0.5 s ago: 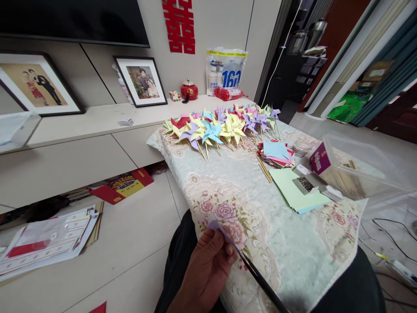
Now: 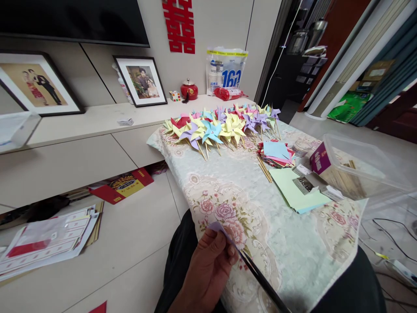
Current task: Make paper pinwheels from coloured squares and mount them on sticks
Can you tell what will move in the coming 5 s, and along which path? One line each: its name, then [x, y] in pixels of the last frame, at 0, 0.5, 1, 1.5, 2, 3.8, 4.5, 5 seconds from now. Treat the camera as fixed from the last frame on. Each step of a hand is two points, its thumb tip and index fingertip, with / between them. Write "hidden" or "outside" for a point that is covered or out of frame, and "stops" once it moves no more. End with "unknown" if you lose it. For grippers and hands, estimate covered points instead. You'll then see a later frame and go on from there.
purple paper square: [222, 233] [236, 209] [248, 189] [254, 178] [261, 179] [249, 180] [247, 179] [250, 181]
red-handled scissors: hidden hidden [300, 203] [310, 193] stops

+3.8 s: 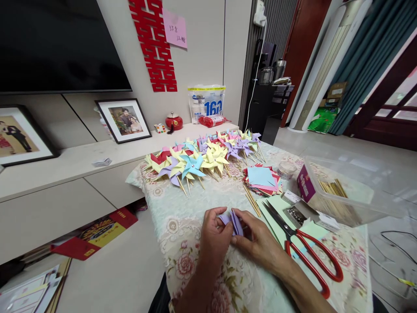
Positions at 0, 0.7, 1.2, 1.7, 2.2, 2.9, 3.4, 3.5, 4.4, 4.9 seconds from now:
purple paper square: [233, 223] [231, 222] [234, 225] [240, 228] [250, 224] [250, 224] [238, 225] [238, 225] [236, 226] [239, 231]
left hand: [230, 224]/[226, 211] [226, 221]/[227, 216] [227, 223]/[229, 220] [228, 221]/[228, 219] [232, 226]/[237, 222] [241, 227]/[242, 226] [240, 223]/[240, 217] [241, 224]/[239, 219] [238, 221]/[239, 218] [241, 225]/[241, 222]
right hand: [231, 237]/[229, 211] [236, 230]/[234, 206] [238, 223]/[234, 207] [247, 228]/[239, 207] [250, 222]/[245, 209] [245, 220]/[244, 212] [243, 226]/[240, 214] [241, 226]/[238, 214] [247, 217]/[244, 214] [251, 214]/[245, 212]

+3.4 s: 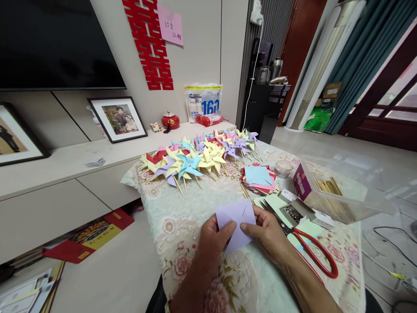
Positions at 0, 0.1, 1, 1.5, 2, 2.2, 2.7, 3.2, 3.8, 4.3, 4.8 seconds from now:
purple paper square: [235, 224] [235, 225] [233, 226] [236, 230] [243, 221] [247, 217] [246, 220] [240, 235] [240, 237] [242, 233] [238, 230]
left hand: [237, 223]/[237, 216] [238, 224]/[236, 219] [235, 221]/[236, 217] [238, 224]/[238, 221] [225, 213]/[230, 224] [236, 222]/[233, 224] [226, 215]/[232, 224] [242, 229]/[240, 219] [239, 231]/[244, 227] [219, 208]/[239, 213] [240, 226]/[239, 220]
right hand: [240, 225]/[237, 214] [238, 226]/[235, 214] [244, 217]/[241, 214] [248, 213]/[242, 212] [252, 207]/[255, 206] [257, 204]/[258, 202] [254, 206]/[256, 202] [245, 216]/[243, 204] [240, 236]/[237, 219] [247, 221]/[244, 216] [240, 221]/[240, 212]

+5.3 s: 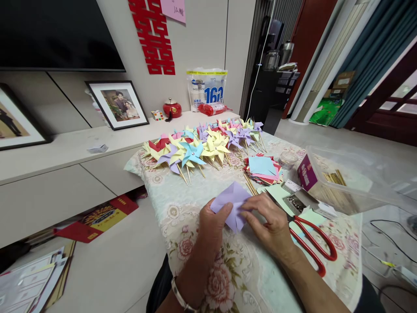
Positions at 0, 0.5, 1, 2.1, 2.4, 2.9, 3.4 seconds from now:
left hand: [234, 203]/[230, 200] [231, 202]/[227, 199] [232, 199]/[230, 195] [239, 204]/[239, 200] [232, 203]/[227, 196] [234, 205]/[233, 203] [235, 207]/[234, 211]
right hand: [245, 211]/[242, 211] [241, 214]/[236, 215] [241, 209]/[240, 209] [252, 210]/[237, 199] [249, 210]/[242, 207] [238, 218]/[234, 220] [241, 213]/[241, 222]

